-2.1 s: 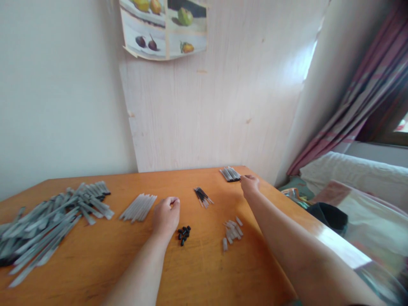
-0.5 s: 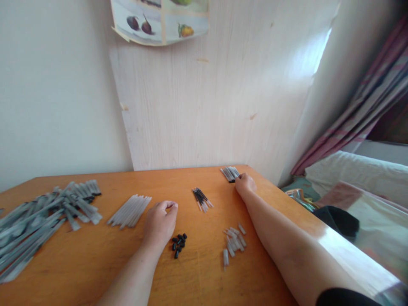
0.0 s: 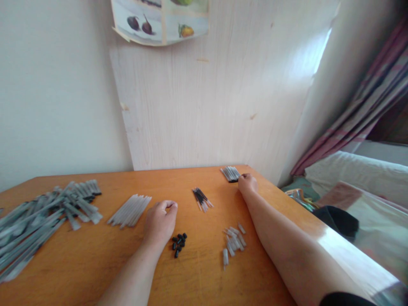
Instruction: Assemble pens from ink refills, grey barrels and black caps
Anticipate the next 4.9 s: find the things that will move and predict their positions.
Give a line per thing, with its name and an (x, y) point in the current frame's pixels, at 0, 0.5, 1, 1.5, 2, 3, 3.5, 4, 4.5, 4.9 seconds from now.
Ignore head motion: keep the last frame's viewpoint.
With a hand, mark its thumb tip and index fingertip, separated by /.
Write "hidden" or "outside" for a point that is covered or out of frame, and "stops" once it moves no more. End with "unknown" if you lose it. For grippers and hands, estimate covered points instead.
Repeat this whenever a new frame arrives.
grey pen barrel: hidden hidden hidden hidden hidden (142, 211) (154, 212) (170, 206) (171, 203) (171, 200)
black ink refill: hidden hidden hidden hidden hidden hidden hidden hidden (207, 202) (210, 189)
left hand: (175, 204)/(175, 205) (174, 204)/(175, 205) (174, 205)/(175, 206) (174, 206)/(176, 206) (173, 207)/(174, 205) (169, 214)/(161, 210) (163, 217)/(164, 212) (164, 215)/(168, 207) (169, 210)/(174, 201) (171, 211)/(175, 198)

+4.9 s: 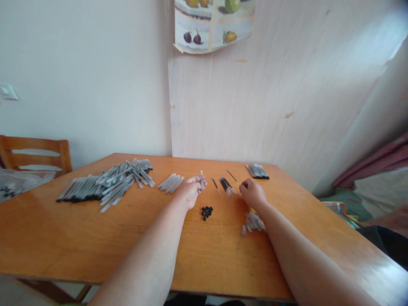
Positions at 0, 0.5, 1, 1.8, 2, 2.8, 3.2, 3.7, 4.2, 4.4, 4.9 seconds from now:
grey pen barrel: (202, 180) (199, 170) (214, 180) hidden hidden hidden (208, 162) (207, 182) (208, 184) stops
black ink refill: (235, 178) (230, 174) (238, 175) (250, 171) (251, 171) (252, 172) (244, 172) (238, 178) (238, 180) stops
left hand: (202, 188)/(206, 179) (204, 180)/(206, 177) (202, 186)/(207, 180) (214, 174)/(211, 174) (216, 174)/(211, 173) unknown
right hand: (242, 187)/(242, 189) (244, 177)/(243, 177) (250, 176)/(251, 176) (261, 176)/(262, 177) (262, 175)/(263, 176) (263, 175)/(263, 177) (257, 174)/(258, 175) (253, 174)/(254, 172) (251, 175)/(252, 173) stops

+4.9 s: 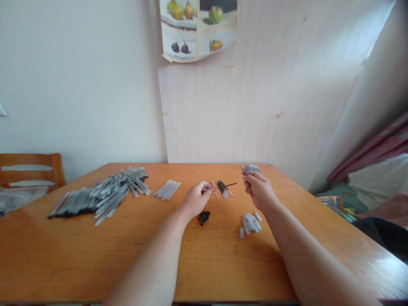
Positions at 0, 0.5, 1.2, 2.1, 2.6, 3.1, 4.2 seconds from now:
black ink refill: (231, 184) (223, 190) hidden hidden hidden hidden hidden
small black pen cap: hidden hidden hidden (210, 213) (219, 186) stops
right hand: (244, 177)/(245, 175) (231, 184)/(231, 182) (233, 197)/(231, 197) (214, 215)/(210, 213) (221, 191)/(218, 192) (222, 187)/(218, 185) (221, 188)/(217, 187)

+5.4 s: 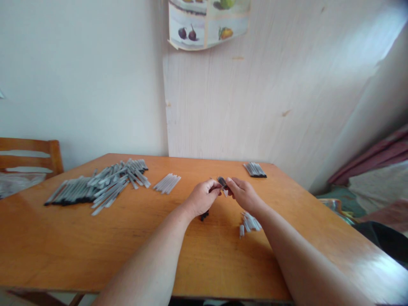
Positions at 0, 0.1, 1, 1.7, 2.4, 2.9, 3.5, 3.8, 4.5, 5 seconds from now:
small black pen cap: (224, 187) (224, 186) (209, 169) (204, 175) (204, 173) (203, 173) hidden hidden hidden (204, 172)
left hand: (222, 190)/(225, 191) (221, 190)/(224, 190) (211, 177)/(213, 176) (204, 173)/(205, 176) (203, 173)/(206, 174) (204, 173)/(204, 176) (202, 173)/(202, 174) stops
right hand: (227, 181)/(227, 193) (226, 182)/(227, 190) (217, 190)/(221, 197) (215, 196)/(219, 203) (215, 196)/(217, 203) (215, 196)/(217, 205) (215, 194)/(218, 200) (219, 192)/(217, 199) stops

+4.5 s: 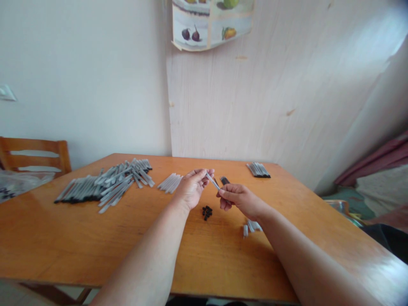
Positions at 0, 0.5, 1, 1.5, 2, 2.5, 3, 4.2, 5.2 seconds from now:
grey pen barrel: (216, 185) (217, 188) (218, 185) (216, 181) (209, 177) (209, 177) (208, 177) (211, 179) (212, 178)
small black pen cap: hidden (207, 171) (208, 170) (206, 166) (199, 164) stops
translucent pen cap: hidden hidden hidden hidden hidden (263, 211) (254, 193) (225, 192) (225, 186)
left hand: (207, 171)/(206, 172) (206, 171)/(206, 171) (204, 169)/(209, 171) (216, 178)/(220, 181) (209, 173)/(210, 176) (210, 174)/(210, 177) (209, 174)/(209, 176) (210, 174)/(211, 176) (216, 175)/(215, 179)
right hand: (221, 192)/(219, 198) (223, 192)/(220, 200) (224, 189)/(220, 196) (227, 185)/(223, 193) (253, 208)/(251, 207) (264, 211)/(264, 213) (255, 197)/(255, 198) (224, 194)/(225, 197) (227, 189)/(226, 192)

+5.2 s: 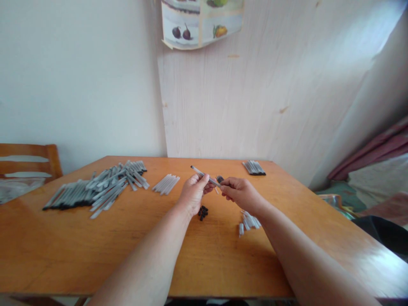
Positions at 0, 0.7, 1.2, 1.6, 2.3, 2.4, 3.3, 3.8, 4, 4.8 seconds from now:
grey pen barrel: (207, 178) (207, 177) (210, 178) (215, 183) (217, 182) (218, 177) (248, 168) (261, 164) stops
small black pen cap: (192, 167) (190, 166) (203, 168) hidden hidden hidden hidden hidden hidden hidden
translucent pen cap: (220, 186) (223, 186) (216, 190) (224, 183) (225, 185) (229, 183) hidden hidden hidden hidden
left hand: (210, 175)/(210, 179) (210, 174)/(209, 177) (213, 180)/(213, 177) (214, 186)/(216, 185) (210, 184)/(212, 175) (206, 182)/(207, 172) (196, 183)/(196, 182) stops
right hand: (222, 189)/(221, 192) (229, 180)/(228, 186) (227, 181)/(229, 187) (224, 181)/(227, 191) (226, 186)/(228, 189) (229, 184)/(230, 186) unknown

